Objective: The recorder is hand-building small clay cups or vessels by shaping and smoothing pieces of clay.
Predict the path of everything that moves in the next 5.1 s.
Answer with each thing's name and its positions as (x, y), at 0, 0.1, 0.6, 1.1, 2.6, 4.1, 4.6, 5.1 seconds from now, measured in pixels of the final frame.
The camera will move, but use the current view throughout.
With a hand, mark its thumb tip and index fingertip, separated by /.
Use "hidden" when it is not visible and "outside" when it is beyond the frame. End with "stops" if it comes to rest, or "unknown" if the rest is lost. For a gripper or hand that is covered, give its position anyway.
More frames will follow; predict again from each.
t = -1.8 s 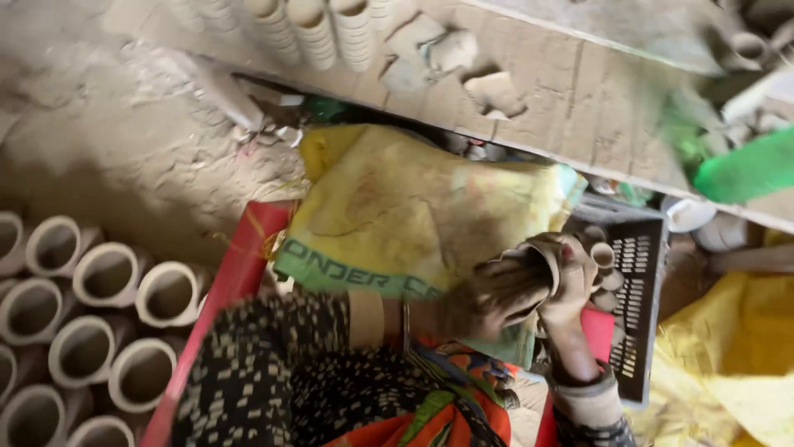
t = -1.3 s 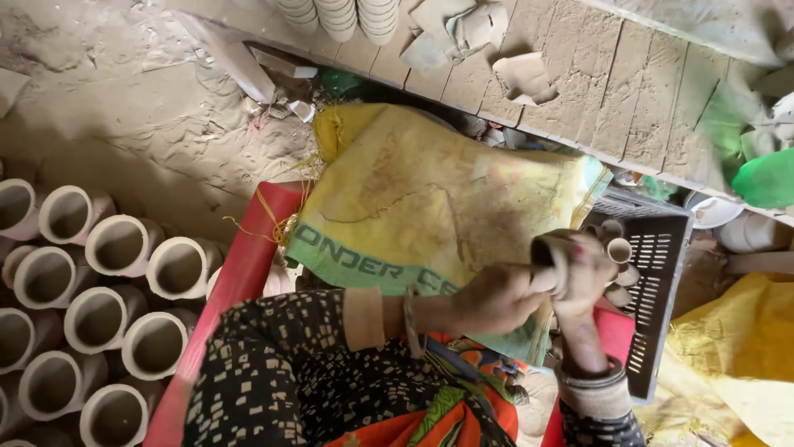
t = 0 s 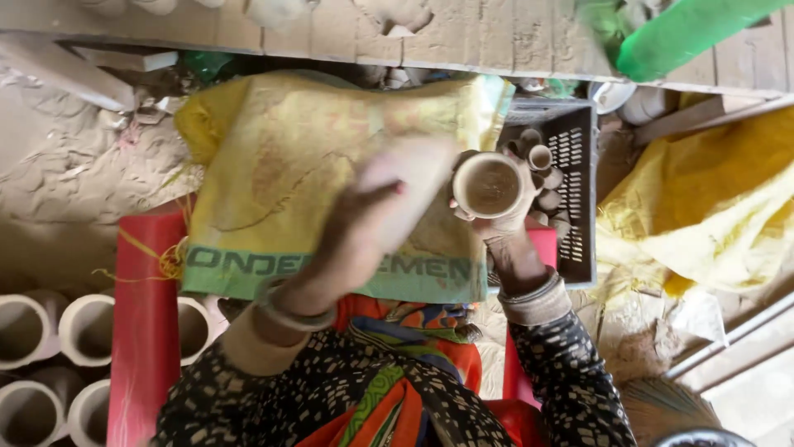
small ribbed clay cup: (488, 186) (499, 185) (492, 138) (397, 185) (494, 156) (421, 223) hidden hidden
dusty piece of sandpaper: (409, 184) (365, 165) (287, 151) (385, 172) (334, 186) (407, 214) (389, 210) (425, 236)
left hand: (407, 193)/(423, 158) (365, 182)/(375, 140) (290, 140)/(286, 100) (354, 152)/(369, 129) (349, 216)/(324, 134) (427, 184)/(436, 149) (459, 260)/(466, 222) (475, 265)/(484, 230)
right hand: (522, 154)/(479, 156) (524, 159)/(468, 180) (477, 159)/(487, 125) (418, 202)/(432, 148) (509, 140)/(469, 142) (429, 206)/(423, 191) (415, 231)/(422, 193) (421, 211)/(416, 194)

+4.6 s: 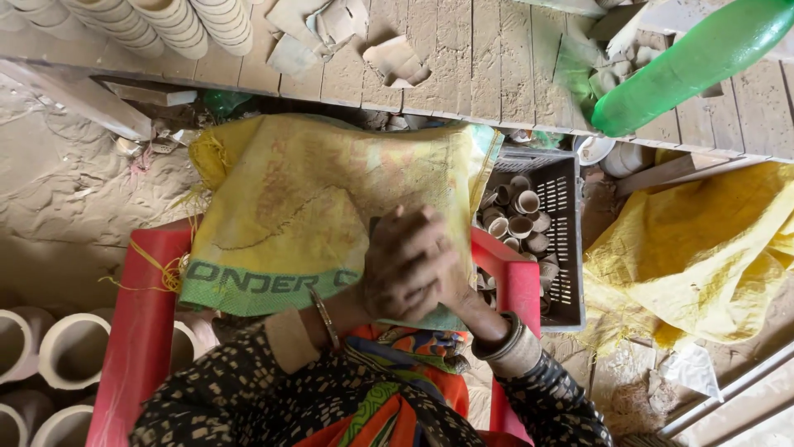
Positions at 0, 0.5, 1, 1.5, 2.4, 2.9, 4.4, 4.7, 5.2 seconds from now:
small ribbed clay cup: hidden hidden hidden (416, 267) (485, 195) (416, 218) (471, 226) (482, 230) (479, 228)
dusty piece of sandpaper: (387, 238) (419, 261) (414, 247) (410, 237) (346, 200) (388, 197) (381, 214) (395, 233) (416, 221)
left hand: (448, 287)/(455, 251) (463, 291)/(471, 257) (450, 242)/(451, 200) (419, 205)/(428, 181) (340, 170)/(343, 157) (357, 186)/(363, 153) (376, 234)/(376, 190) (405, 263)/(431, 223) (453, 267)/(468, 238)
right hand: (409, 265)/(416, 231) (415, 246)/(410, 231) (415, 256)/(414, 227) (415, 262)/(417, 241) (459, 209)/(481, 183) (437, 220)/(457, 204) (501, 198)/(453, 198) (509, 198)/(465, 205) (502, 197)/(462, 198)

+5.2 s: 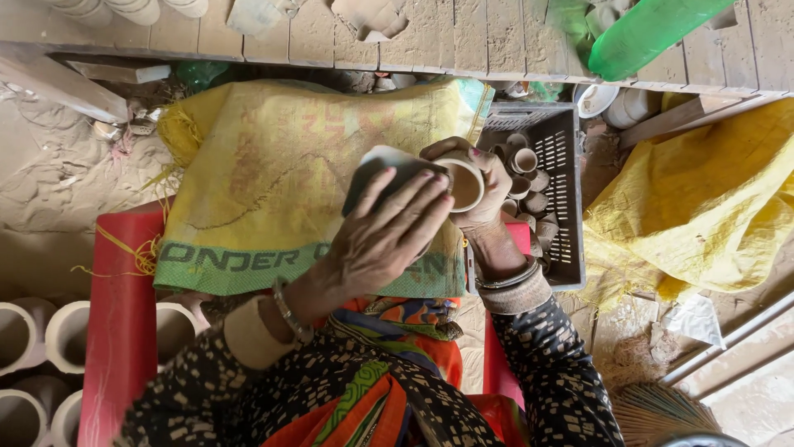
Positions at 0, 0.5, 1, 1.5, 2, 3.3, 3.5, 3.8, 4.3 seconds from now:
small ribbed clay cup: (459, 185) (449, 181) (445, 183) (463, 182) (429, 158) (399, 164) stops
dusty piece of sandpaper: (387, 180) (436, 209) (420, 211) (326, 170) (352, 182) (346, 168) stops
left hand: (430, 227)/(442, 195) (443, 230)/(455, 198) (424, 215)/(443, 209) (312, 185)/(317, 156) (348, 183)/(349, 157) (352, 178)/(364, 136) (352, 181)/(366, 138) (353, 179)/(364, 140) (347, 178)/(360, 135)
right hand: (482, 150)/(440, 154) (456, 170)/(440, 162) (439, 168)/(430, 162) (476, 151)/(436, 160) (468, 141)/(429, 132) (417, 192)/(410, 168) (415, 197)/(410, 174) (416, 196)/(412, 176) (411, 201)/(413, 176)

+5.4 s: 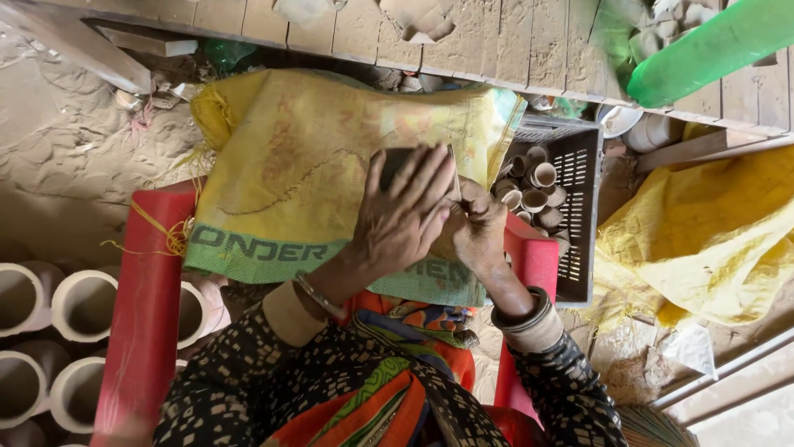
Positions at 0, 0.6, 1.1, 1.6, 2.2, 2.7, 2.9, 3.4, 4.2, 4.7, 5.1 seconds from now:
small ribbed clay cup: (452, 192) (428, 182) (441, 179) (422, 197) (399, 218) (402, 223) (407, 220) (438, 224) (412, 220) (414, 209) (428, 203)
dusty piece of sandpaper: (409, 171) (401, 170) (395, 154) (417, 187) (403, 187) (406, 199) (402, 193) (413, 187) (398, 187) (403, 241) (404, 163)
left hand: (447, 211)/(445, 161) (401, 163)/(416, 161) (379, 151)/(412, 123) (457, 229)/(467, 179) (390, 168)/(417, 148) (386, 180)/(423, 187) (396, 182)/(410, 164) (408, 190)/(419, 153) (408, 184)/(420, 153) (403, 172)/(440, 196) (403, 164)/(414, 127)
right hand: (450, 203)/(444, 199) (427, 216)/(428, 195) (441, 212)/(442, 185) (429, 215)/(425, 206) (390, 250)/(391, 227) (391, 254)/(389, 237) (394, 244)/(398, 209) (413, 235)/(402, 211) (416, 234)/(408, 218) (422, 236)/(416, 225) (427, 222)/(424, 208)

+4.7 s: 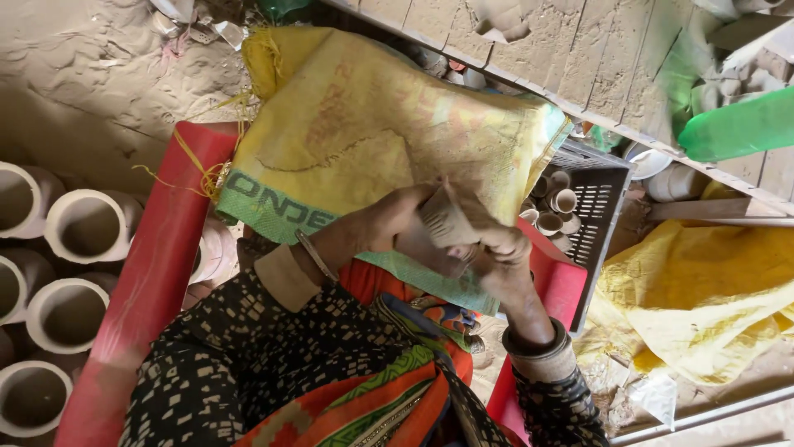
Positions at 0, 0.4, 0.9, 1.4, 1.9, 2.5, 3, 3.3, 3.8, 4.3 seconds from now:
small ribbed clay cup: (449, 217) (463, 213) (464, 205) (495, 187) (483, 188) (467, 196) (455, 202) (486, 189) (504, 187) (502, 171)
dusty piece of sandpaper: (428, 246) (454, 170) (425, 203) (432, 163) (448, 164) (443, 184) (444, 163) (413, 124) (294, 56) (316, 54)
left hand: (444, 177)/(474, 208) (455, 172)/(469, 137) (434, 162)/(445, 123) (416, 153)/(438, 113) (427, 164)/(469, 127) (490, 223)/(504, 168) (464, 152)/(468, 111) (406, 107)/(420, 70) (268, 16)/outside (309, 38)/(319, 24)
right hand: (451, 245)/(449, 233) (457, 232)/(457, 217) (461, 235)/(464, 220) (501, 220)/(503, 190) (484, 225)/(490, 204) (473, 220)/(474, 208) (463, 227)/(466, 215) (504, 216)/(500, 199) (523, 201)/(511, 180) (520, 175)/(511, 156)

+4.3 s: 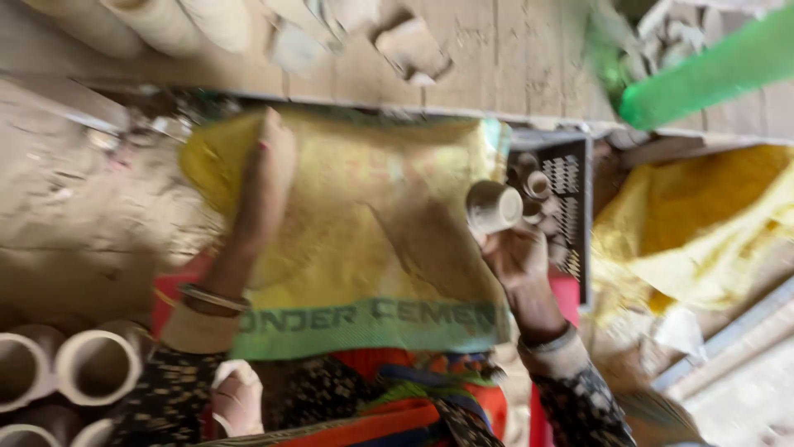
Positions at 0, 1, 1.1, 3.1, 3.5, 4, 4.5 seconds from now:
small ribbed clay cup: (494, 206) outside outside outside outside outside hidden
dusty piece of sandpaper: (280, 155) (317, 184) (312, 191) hidden (287, 174) (288, 182) (266, 186)
small ribbed clay cup: hidden outside outside outside (413, 3) (385, 67) (291, 160)
left hand: (270, 149)/(273, 120) (335, 208)/(327, 161) (342, 214)/(330, 163) unknown
right hand: (513, 210)/(499, 192) outside outside outside (446, 58)/(446, 63) (419, 108)/(419, 112) (309, 200)/(326, 200)

